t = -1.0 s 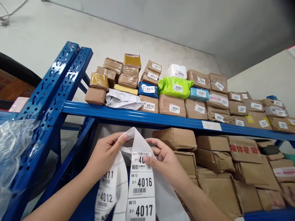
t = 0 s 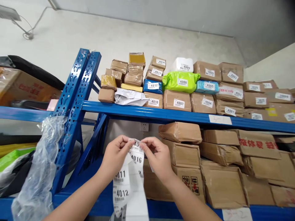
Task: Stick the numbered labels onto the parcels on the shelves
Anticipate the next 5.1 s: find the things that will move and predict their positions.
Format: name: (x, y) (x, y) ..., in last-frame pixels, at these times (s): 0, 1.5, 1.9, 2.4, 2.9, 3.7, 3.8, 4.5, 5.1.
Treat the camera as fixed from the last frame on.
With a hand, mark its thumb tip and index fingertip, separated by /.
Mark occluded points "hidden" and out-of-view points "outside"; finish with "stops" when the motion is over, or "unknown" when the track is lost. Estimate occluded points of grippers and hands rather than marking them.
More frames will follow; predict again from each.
long strip of numbered labels: (130, 181) (128, 144) (119, 145) (124, 137) (110, 138) (108, 139) (111, 139) (118, 139) (115, 139)
label 4015: (137, 145) (128, 98) stops
label 4016: (136, 159) (126, 105) (141, 80) (132, 88) (134, 83) (131, 87) stops
label 4018: hidden (133, 125) (132, 115) hidden hidden hidden hidden hidden hidden
label 4019: hidden hidden (131, 127) (140, 119) (131, 118) (131, 125) (133, 124) (137, 122) (136, 122)
label 4020: hidden hidden (130, 139) (137, 129) (127, 129) (126, 135) (129, 135) (135, 133) (133, 133)
label 4021: hidden hidden (129, 149) (134, 140) (122, 140) (121, 145) (124, 145) (132, 143) (128, 144)
label 4022: hidden hidden (127, 161) (122, 155) (119, 151) hidden hidden hidden (126, 155)
left hand: (134, 140)/(132, 144) (129, 105)/(124, 113) (126, 96)/(121, 104) (131, 89)/(129, 87) (122, 86)/(124, 86) (128, 89)/(123, 86) (127, 89)/(123, 86) (124, 88)/(123, 86) (126, 87)/(130, 82)
right hand: (141, 143)/(140, 143) (130, 103)/(132, 101) (143, 82)/(144, 82) (137, 86)/(136, 86) (138, 83)/(139, 83) (134, 86)/(136, 84) (134, 86)/(135, 85) (126, 77)/(142, 65) (129, 75)/(144, 66)

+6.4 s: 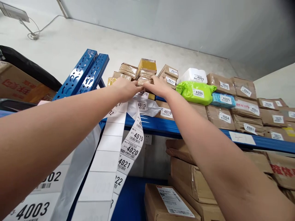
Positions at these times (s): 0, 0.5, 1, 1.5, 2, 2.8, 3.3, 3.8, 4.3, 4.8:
long strip of numbered labels: (107, 157) (106, 158) (106, 160) (105, 159) (105, 159) (114, 202) outside outside hidden hidden
left hand: (134, 92)/(143, 90) (134, 93)/(143, 90) (134, 92)/(143, 90) (133, 92)/(143, 90) (134, 92)/(142, 90) (113, 90)/(116, 100) (129, 181)/(105, 183) unknown
right hand: (143, 87)/(150, 81) (140, 108)/(139, 101) (139, 108)/(138, 98) (138, 109)/(142, 100) (137, 107)/(139, 99) (134, 191)/(96, 198) (163, 214)/(158, 205) outside/(203, 213) unknown

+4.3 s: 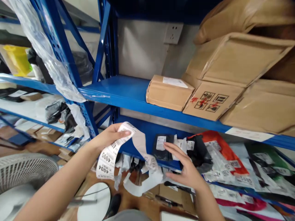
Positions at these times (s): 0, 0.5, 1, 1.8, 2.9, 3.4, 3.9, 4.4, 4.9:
long strip of numbered labels: (127, 144) (147, 161) (151, 158) (147, 162) (107, 179) (144, 172) (145, 158) (138, 145) (136, 134)
label 4017: hidden hidden hidden hidden hidden hidden hidden (140, 137) (141, 119)
label 4018: hidden hidden hidden hidden hidden hidden hidden (140, 149) (139, 130)
label 4020: hidden hidden hidden hidden hidden hidden (148, 151) (144, 148) (137, 141)
left hand: (133, 135)/(132, 136) (138, 148)/(136, 148) (142, 174)/(139, 167) (129, 155)/(126, 158) (96, 152)/(86, 160) (141, 151)/(150, 163) (146, 166)/(147, 166) (139, 138)/(140, 134) (141, 124)/(143, 122)
right hand: (166, 168)/(165, 144) (144, 163)/(146, 151) (163, 140)/(168, 145) (175, 157)/(179, 154) (155, 179)/(151, 172) (145, 190)/(143, 179) (156, 159)/(148, 166) (140, 160)/(137, 153) (143, 123)/(143, 117)

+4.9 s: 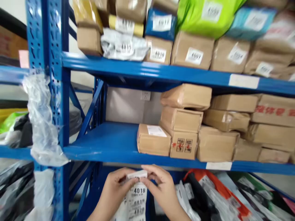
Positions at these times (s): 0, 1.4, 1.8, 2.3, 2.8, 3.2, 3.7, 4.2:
long strip of numbered labels: (135, 200) (125, 96) (130, 96) (136, 91) (116, 89) (115, 89) (124, 91) (122, 84)
label 4017: (137, 176) (125, 4) (127, 6) stops
label 4018: (139, 192) (126, 22) (134, 23) outside outside outside stops
label 4019: (138, 202) (118, 36) (124, 34) (121, 4) (115, 22) (102, 8) (109, 10) outside
label 4020: (138, 211) (131, 65) (135, 64) (137, 37) (126, 53) (121, 47) (126, 44) (128, 42)
label 4021: hidden (125, 78) (130, 76) (135, 50) (118, 63) (113, 59) (122, 58) (120, 57)
label 4022: hidden (128, 95) (133, 95) (141, 72) (120, 83) (119, 81) (128, 79) (125, 78)
label 4023: hidden (126, 108) (131, 108) (141, 89) (116, 97) (116, 95) (126, 94) (121, 92)
left hand: (138, 180)/(138, 177) (122, 38)/(123, 51) (131, 38)/(132, 42) (126, 20)/(127, 32) (121, 35)/(121, 42) (115, 31)/(119, 43) (120, 23)/(117, 41) (125, 44)/(121, 58)
right hand: (140, 179)/(139, 172) outside/(129, 6) (125, 26)/(135, 22) outside outside (115, 10)/(122, 27) (121, 24)/(126, 23) outside

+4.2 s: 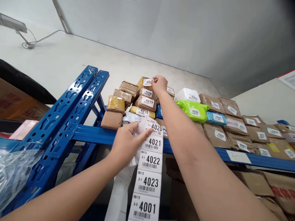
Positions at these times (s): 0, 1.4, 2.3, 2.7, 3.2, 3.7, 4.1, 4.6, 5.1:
long strip of numbered labels: (147, 169) (101, 207) (92, 214) (87, 208) (79, 210) (97, 197) (105, 186) (93, 194) (92, 181)
label 4020: (154, 127) (111, 127) (113, 119) stops
label 4021: (153, 143) (109, 144) (109, 129) (113, 102) stops
label 4022: (151, 161) (108, 166) (107, 146) (112, 128) (113, 125) (121, 115) (122, 86) (120, 94) (121, 95)
label 4023: (148, 182) (106, 188) (104, 164) (110, 144) (108, 142) (119, 129) (121, 109) (123, 124) (123, 110)
left hand: (152, 129)/(145, 137) (113, 141)/(108, 145) (112, 131)/(106, 140) (109, 130)/(104, 137) (105, 129)/(98, 140) (118, 118)/(116, 124) (113, 115)/(88, 123) (114, 129)/(94, 139) (106, 101)/(103, 114)
right hand: (152, 81)/(151, 80) (116, 124)/(114, 127) (112, 128)/(117, 125) (120, 99)/(119, 100) (127, 103)/(126, 103) (124, 114)/(128, 113) (128, 85)/(127, 86) (128, 94)/(127, 86) (130, 97)/(122, 92)

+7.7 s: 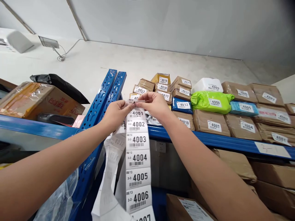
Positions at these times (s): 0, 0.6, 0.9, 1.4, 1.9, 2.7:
long strip of numbered labels: (136, 157) (127, 163) (125, 163) (120, 162) (120, 164) (128, 206)
small taped cardboard parcel: (146, 84) (146, 84) (146, 84) (144, 83) (143, 82) (160, 134)
label 4023: (136, 104) (145, 83) (144, 83) hidden hidden hidden
left hand: (136, 104)/(130, 111) (141, 132)/(137, 135) (137, 129)/(134, 132) (133, 133)/(130, 135) (132, 131)/(128, 134) (149, 142)/(149, 131)
right hand: (134, 105)/(137, 102) (149, 83)/(146, 81) (149, 82)/(148, 71) (137, 77)/(147, 79) (137, 81)/(147, 77) (149, 158)/(197, 161)

